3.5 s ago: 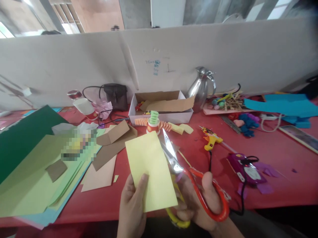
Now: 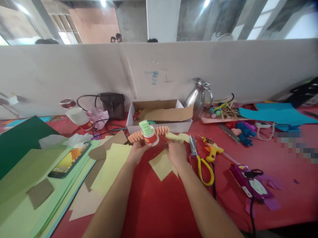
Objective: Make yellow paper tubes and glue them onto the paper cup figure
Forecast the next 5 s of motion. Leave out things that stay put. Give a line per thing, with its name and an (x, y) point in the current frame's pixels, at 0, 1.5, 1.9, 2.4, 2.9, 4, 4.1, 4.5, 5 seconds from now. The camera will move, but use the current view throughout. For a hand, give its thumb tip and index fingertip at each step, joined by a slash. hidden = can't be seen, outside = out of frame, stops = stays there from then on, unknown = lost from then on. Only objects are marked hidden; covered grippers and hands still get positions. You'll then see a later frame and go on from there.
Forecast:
paper cup figure with accordion arms: (151, 136) (145, 131) (140, 130) (144, 130) (141, 133) (134, 137) (133, 138) (132, 139) (132, 134)
left hand: (153, 143)/(152, 138) (148, 137)/(145, 131) (137, 132)/(144, 131) (136, 133)/(147, 132) (137, 135)/(146, 131) (132, 135)/(140, 134) (133, 135)/(139, 135) (135, 137)/(140, 136) (138, 136)/(139, 136)
right hand: (169, 149)/(166, 145) (161, 144)/(158, 135) (156, 143)/(154, 139) (159, 145)/(156, 140) (174, 152)/(172, 144) (191, 167)/(195, 158) (191, 167)/(195, 158) (192, 167)/(196, 159) (202, 162)/(203, 155)

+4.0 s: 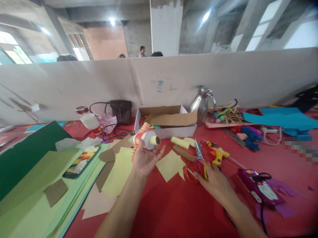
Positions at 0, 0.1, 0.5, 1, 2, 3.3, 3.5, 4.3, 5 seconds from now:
scissors with red and yellow handles: (199, 161) (199, 161) (200, 161) (208, 160) (211, 144) (188, 160) (189, 161) (195, 160) (197, 160)
paper cup figure with accordion arms: (144, 139) (142, 140) (142, 141) (142, 136) (159, 140) (151, 142) (151, 142) (151, 138) (148, 135)
left hand: (141, 138)/(148, 136) (141, 138)/(147, 137) (144, 139)/(148, 139) (146, 138)/(148, 138) (163, 151)/(166, 143) (142, 142)/(157, 134) (144, 142)/(159, 135) (144, 141)/(156, 133) (150, 141)/(154, 134)
right hand: (197, 170)/(201, 162) (198, 170)/(201, 162) (198, 171)/(202, 162) (208, 165)/(209, 159) (183, 146)/(182, 144) (178, 172)/(178, 153) (181, 171)/(180, 152) (184, 169)/(188, 151) (188, 165)/(187, 155)

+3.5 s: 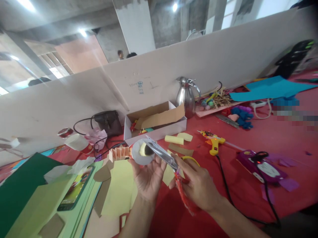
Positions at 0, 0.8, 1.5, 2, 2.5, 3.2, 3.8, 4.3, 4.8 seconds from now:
scissors with red and yellow handles: (175, 169) (183, 164) (188, 161) (193, 157) (192, 158) (194, 157) (196, 156) (196, 158) (191, 166)
paper cup figure with accordion arms: (140, 152) (139, 148) (134, 146) (148, 145) (153, 145) (153, 146) (152, 144) (152, 143) (133, 137)
left hand: (131, 154)/(146, 142) (131, 153)/(143, 141) (137, 151)/(141, 142) (156, 152)/(149, 149) (159, 151)/(152, 146) (158, 161)/(148, 148) unknown
right hand: (177, 174)/(172, 155) (180, 172)/(179, 151) (183, 166)/(181, 154) (187, 163)/(188, 159) (186, 163)/(187, 156) (188, 164)/(189, 155) (189, 163)/(191, 154) (190, 163)/(190, 157) (184, 170)/(184, 163)

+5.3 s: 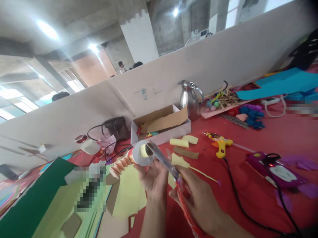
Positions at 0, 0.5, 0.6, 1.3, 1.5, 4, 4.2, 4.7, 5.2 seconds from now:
scissors with red and yellow handles: (177, 178) (176, 180) (176, 181) (178, 177) (179, 174) hidden (204, 168) (203, 168) (206, 167)
paper cup figure with accordion arms: (140, 153) (136, 157) (137, 157) (143, 154) (146, 154) (156, 151) stops
left hand: (138, 156)/(147, 143) (136, 161)/(147, 146) (136, 161)/(148, 146) (140, 156)/(149, 146) (141, 158)/(150, 146) (159, 178)/(155, 174) (160, 196)/(157, 186) (123, 199)/(123, 195) (126, 197)/(121, 194)
right hand: (175, 189)/(172, 168) (176, 187)/(170, 166) (176, 187)/(170, 166) (175, 181)/(172, 167) (174, 179)/(174, 165) unknown

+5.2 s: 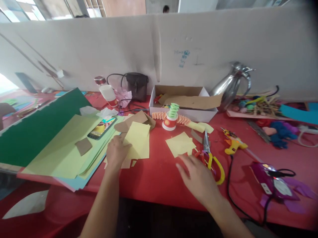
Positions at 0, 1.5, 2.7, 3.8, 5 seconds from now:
yellow paper sheet: (137, 140) (165, 135) (170, 135) (172, 135) (171, 141)
left hand: (129, 144)/(125, 140) (162, 145)/(163, 136) (165, 147)/(165, 139) (166, 146)/(165, 137) (167, 150)/(168, 146)
right hand: (181, 163)/(180, 155) (171, 150)/(169, 154) (176, 153)/(175, 148) (178, 149)/(182, 138) (181, 148)/(180, 142)

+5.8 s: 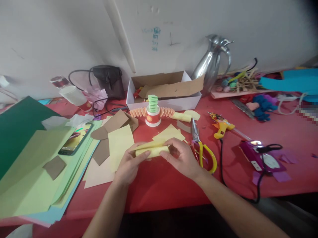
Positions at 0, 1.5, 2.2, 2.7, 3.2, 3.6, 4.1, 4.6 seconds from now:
yellow paper sheet: (152, 149) (155, 154) (155, 151) (156, 153) (157, 154) (155, 153) (156, 153) (157, 151)
left hand: (150, 152)/(150, 146) (150, 151)/(151, 149) (139, 143)/(146, 144) (147, 156)/(144, 149) stops
right hand: (161, 152)/(164, 148) (162, 150)/(160, 149) (167, 147)/(164, 145) (167, 148)/(165, 148) (170, 149)/(167, 142) (170, 145)/(168, 141) (169, 148)/(166, 147) (172, 147)/(169, 143)

